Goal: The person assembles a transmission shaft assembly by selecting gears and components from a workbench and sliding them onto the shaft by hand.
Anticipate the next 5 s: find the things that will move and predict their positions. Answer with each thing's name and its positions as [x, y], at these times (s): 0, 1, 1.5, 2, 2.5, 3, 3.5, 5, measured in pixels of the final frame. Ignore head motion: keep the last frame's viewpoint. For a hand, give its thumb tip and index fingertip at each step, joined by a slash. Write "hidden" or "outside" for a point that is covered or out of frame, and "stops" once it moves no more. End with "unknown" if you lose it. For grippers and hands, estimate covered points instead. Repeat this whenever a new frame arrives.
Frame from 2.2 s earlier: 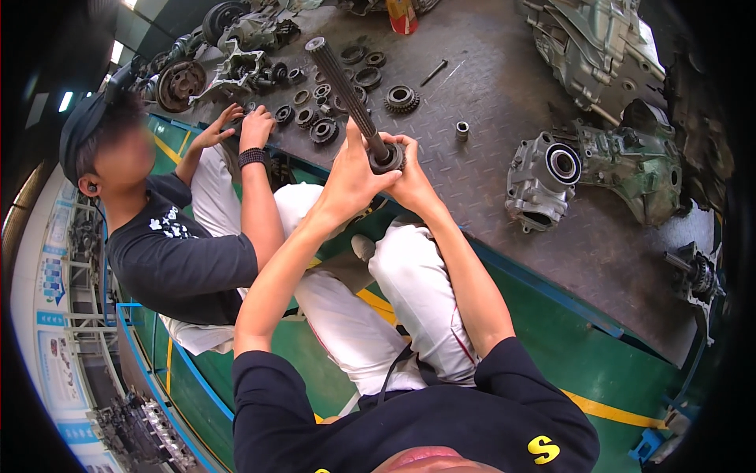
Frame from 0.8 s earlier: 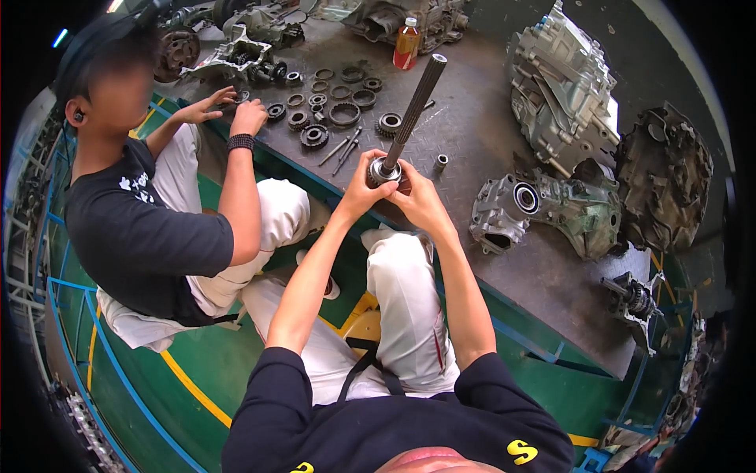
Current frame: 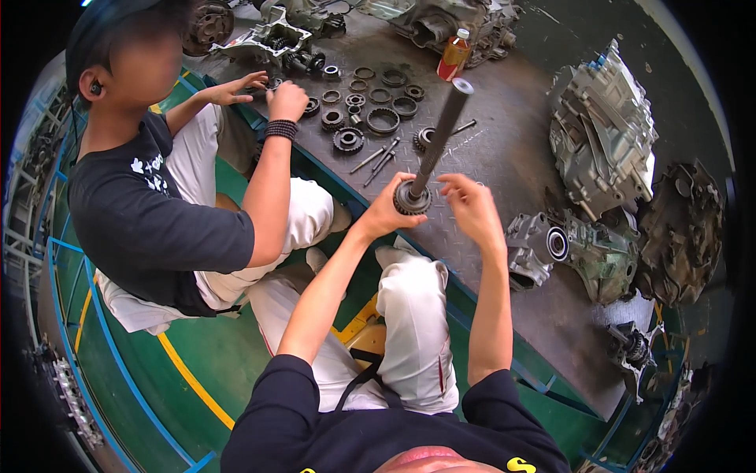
splined transmission shaft with gear: [433, 151] [467, 197] [445, 168] [441, 154] [454, 158] [443, 156] [437, 147] [435, 141]
thin bronze synchronizer ring: [379, 96] [380, 95] [435, 54] [442, 118] [415, 194] [411, 197] [412, 192] [413, 187]
left hand: [425, 222]/[420, 183] [431, 232]/[421, 190] [431, 221]/[418, 184] [432, 211]/[417, 176] [432, 217]/[420, 176] [429, 214]/[418, 178] [428, 212]/[416, 174] [428, 206]/[417, 172]
right hand: [451, 192]/[440, 176] [373, 103]/[379, 92] [460, 42]/[433, 40] [438, 134]/[462, 62] [412, 208]/[438, 157] [408, 209]/[427, 169] [407, 204]/[427, 167] [395, 138]/[379, 130]

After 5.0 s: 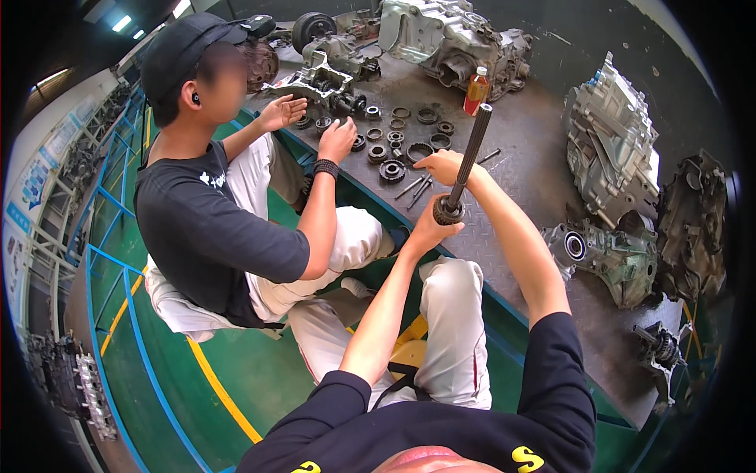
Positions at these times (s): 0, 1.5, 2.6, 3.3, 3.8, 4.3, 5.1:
dark toothed gear: [392, 171] [444, 168] [508, 93] [513, 99] [521, 101] [525, 99] [472, 136]
right hand: [431, 169]/[416, 163] [445, 158]/[439, 164] [533, 77]/[507, 68] [485, 102]/[517, 72] [522, 100]/[532, 80] [534, 102]/[520, 95] [465, 147]/[469, 118]

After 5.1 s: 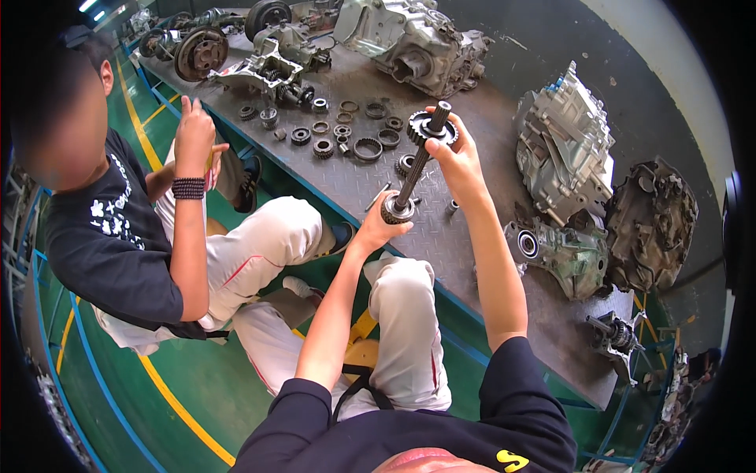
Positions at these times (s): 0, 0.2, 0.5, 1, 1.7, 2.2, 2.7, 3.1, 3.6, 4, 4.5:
splined transmission shaft with gear: [415, 171] [417, 160] [424, 162] [422, 165] [422, 164] [431, 165] [432, 164] [429, 173] [444, 201] [443, 196] [434, 187]
dark toothed gear: [432, 130] [416, 165] [406, 199] [401, 205] [401, 203] [406, 202] [406, 204] [403, 210] [408, 224] [407, 219] [407, 217]
thin metal synchronizer ring: [376, 111] [376, 111] [376, 111] [376, 111] [376, 111] [376, 111] [376, 111] [376, 111] [376, 111] [369, 112] [392, 110]
left hand: [412, 225]/[402, 195] [411, 223]/[401, 194] [411, 226]/[404, 192] [413, 223]/[403, 197] [413, 217]/[399, 195] [412, 223]/[405, 195] [405, 232]/[411, 190] [408, 232]/[405, 202] [411, 246]/[409, 209] [410, 240]/[410, 203] [412, 238]/[409, 203]
right hand: [422, 142]/[427, 112] [406, 178]/[414, 146] [396, 212]/[406, 178] [388, 222]/[408, 190] [386, 218]/[410, 190] [395, 219]/[410, 190] [401, 224]/[406, 187] [427, 186]/[425, 153] [371, 119]/[362, 110] [371, 122]/[369, 117] [390, 106]/[397, 104]

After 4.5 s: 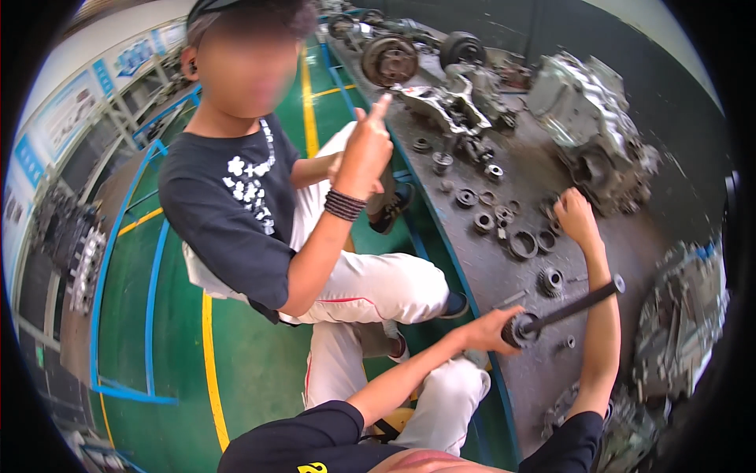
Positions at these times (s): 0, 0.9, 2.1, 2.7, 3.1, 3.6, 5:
splined transmission shaft with gear: [561, 313] [558, 281] [556, 285] [558, 307] [557, 318] [556, 307] [558, 284]
dark toothed gear: [522, 330] [522, 311] [517, 317] [518, 326] [517, 328] [516, 326] [519, 314]
thin metal synchronizer ring: [556, 210] [591, 281] [520, 316] [522, 324] [520, 326] [519, 324] [521, 313]
wide synchronizer sleeve ring: [523, 245] [523, 245] [523, 245] [523, 245] [519, 241] [537, 230] [553, 299]
left hand: [515, 353]/[530, 317] [515, 339]/[532, 301] [511, 342]/[529, 308] [510, 350]/[527, 316] [508, 354]/[525, 317] [509, 350]/[525, 317] [513, 341]/[529, 309]
right hand: [556, 205]/[563, 206] [608, 273]/[594, 272] [564, 296]/[564, 291] [547, 248]/[552, 236] [521, 248]/[529, 229] [537, 234]/[533, 222] [537, 302]/[578, 258]

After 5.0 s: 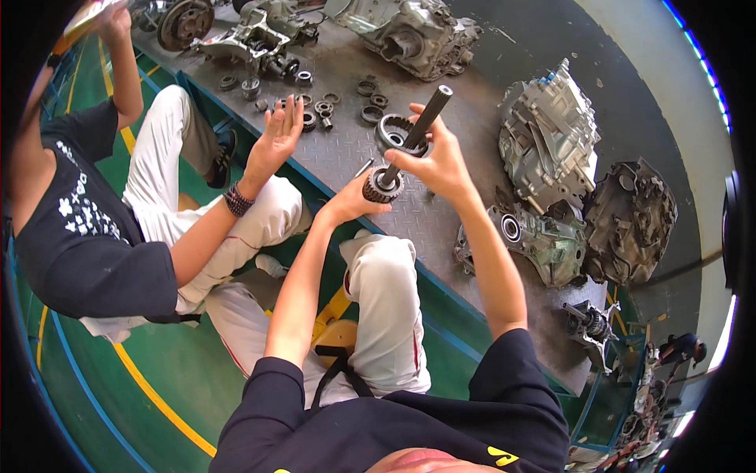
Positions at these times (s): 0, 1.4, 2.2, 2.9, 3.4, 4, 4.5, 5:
splined transmission shaft with gear: [409, 144] [430, 146] [433, 148] [429, 150] [428, 148] [420, 150] [403, 153] [398, 155]
wide synchronizer sleeve ring: [402, 136] [388, 180] [386, 180] [384, 181] [384, 186] stops
left hand: [391, 209]/[392, 176] [393, 212]/[399, 184] [393, 213]/[401, 187] [392, 213]/[401, 189] [386, 213]/[399, 185] [387, 216]/[399, 182] [385, 219]/[394, 190] [381, 222]/[388, 191]
right hand: [392, 156]/[416, 109] [405, 202]/[393, 156] [410, 203]/[393, 151] [397, 200]/[397, 148] [381, 201]/[401, 165] [381, 208]/[399, 171] [426, 160]/[427, 146] [412, 215]/[414, 202]

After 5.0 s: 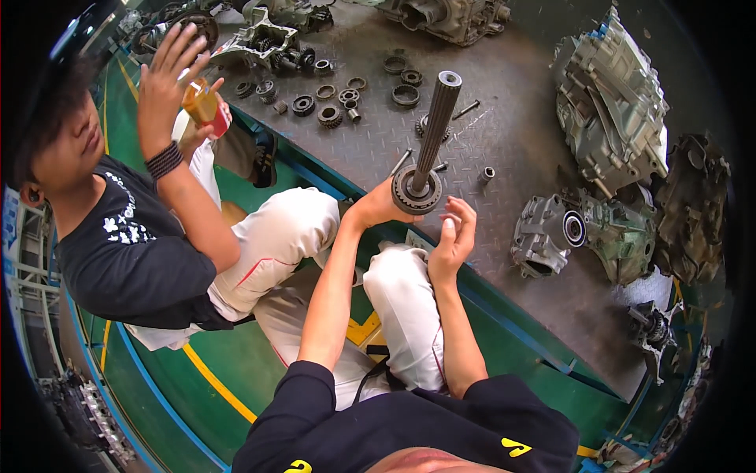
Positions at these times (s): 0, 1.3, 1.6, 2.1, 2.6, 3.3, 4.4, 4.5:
splined transmission shaft with gear: [431, 142] [420, 137] [420, 137] [418, 136] [418, 136] [417, 137] [420, 128] [422, 128]
left hand: [421, 221]/[426, 184] [421, 217]/[426, 183] [421, 216]/[425, 183] [422, 217]/[425, 183] [423, 216]/[425, 183] [421, 217]/[423, 184] [422, 202]/[428, 183] [424, 202]/[429, 185]
right hand: [453, 214]/[455, 197] [478, 211]/[484, 192] [476, 211]/[481, 192] [472, 209]/[474, 194] [468, 206]/[468, 194] [466, 205]/[467, 194] [398, 201]/[435, 161] [399, 201]/[436, 162]

